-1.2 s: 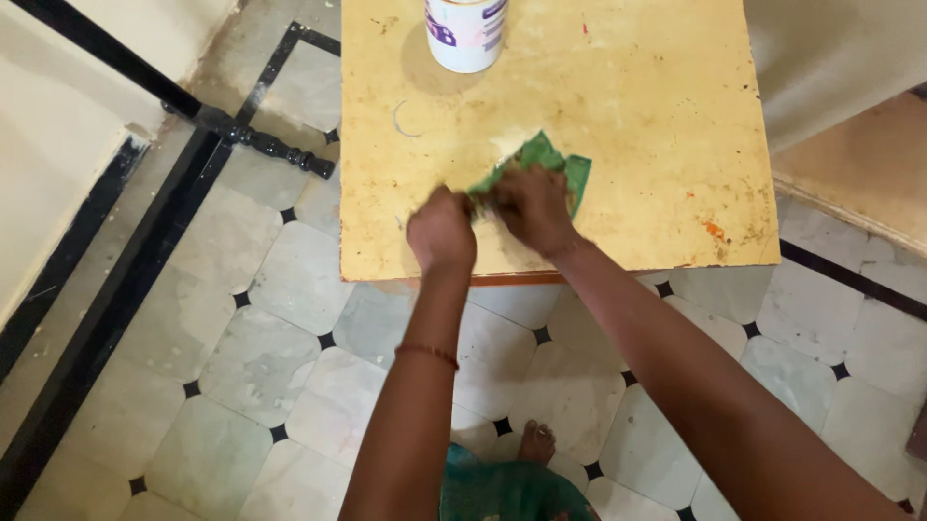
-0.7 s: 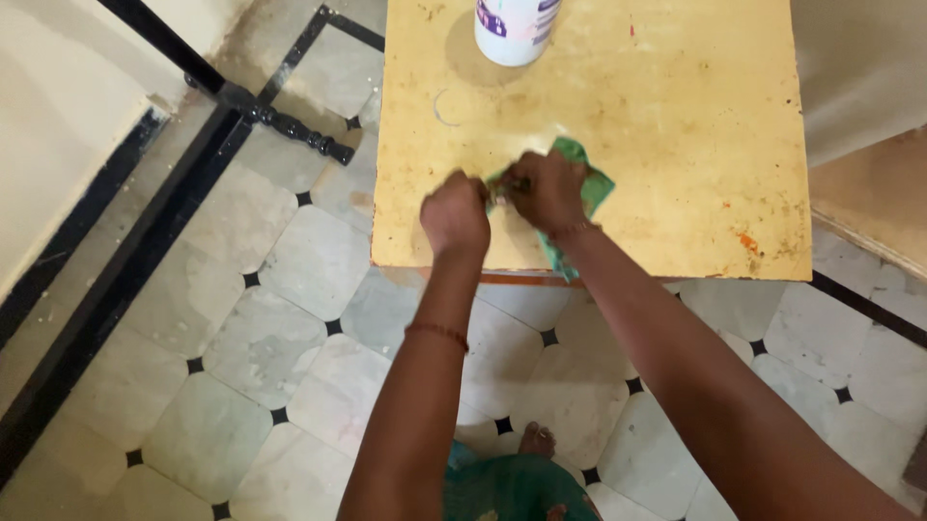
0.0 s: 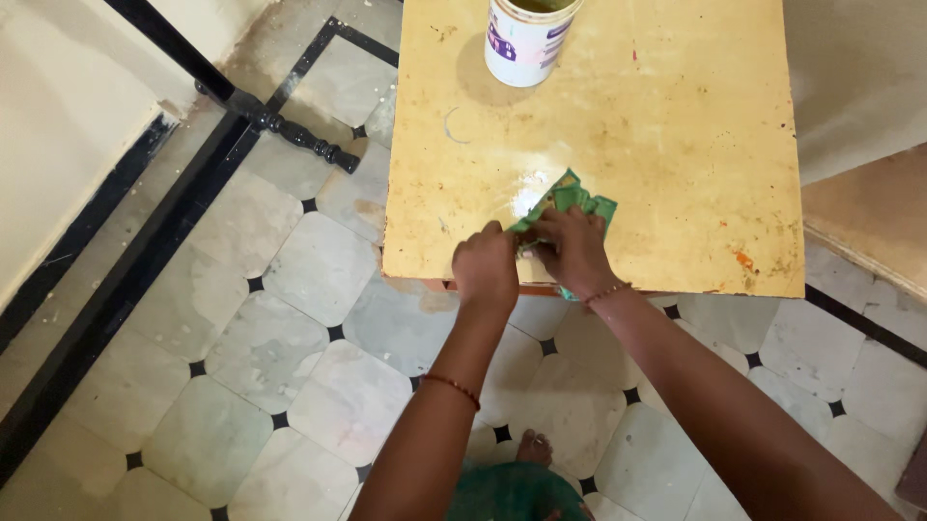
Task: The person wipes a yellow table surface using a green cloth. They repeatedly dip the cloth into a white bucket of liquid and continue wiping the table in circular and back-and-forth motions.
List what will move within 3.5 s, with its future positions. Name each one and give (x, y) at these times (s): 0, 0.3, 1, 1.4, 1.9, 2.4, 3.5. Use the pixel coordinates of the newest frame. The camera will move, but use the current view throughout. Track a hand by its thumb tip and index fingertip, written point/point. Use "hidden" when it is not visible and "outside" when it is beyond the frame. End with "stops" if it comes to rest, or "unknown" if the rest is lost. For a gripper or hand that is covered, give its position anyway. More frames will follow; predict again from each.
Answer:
green cloth: (565, 216) (566, 185) (538, 199) (535, 202) (529, 158) (516, 221) (515, 174)
left hand: (505, 249)/(508, 252) (495, 186)/(500, 191) (458, 208)/(462, 213) (470, 221)/(473, 227) (464, 163)/(465, 166) (436, 232)/(442, 237) (444, 174)/(448, 177)
right hand: (529, 250)/(525, 242) (519, 190)/(521, 183) (486, 204)/(483, 197) (494, 222)/(493, 220) (490, 164)/(490, 160) (463, 241)/(465, 234) (465, 193)/(471, 175)

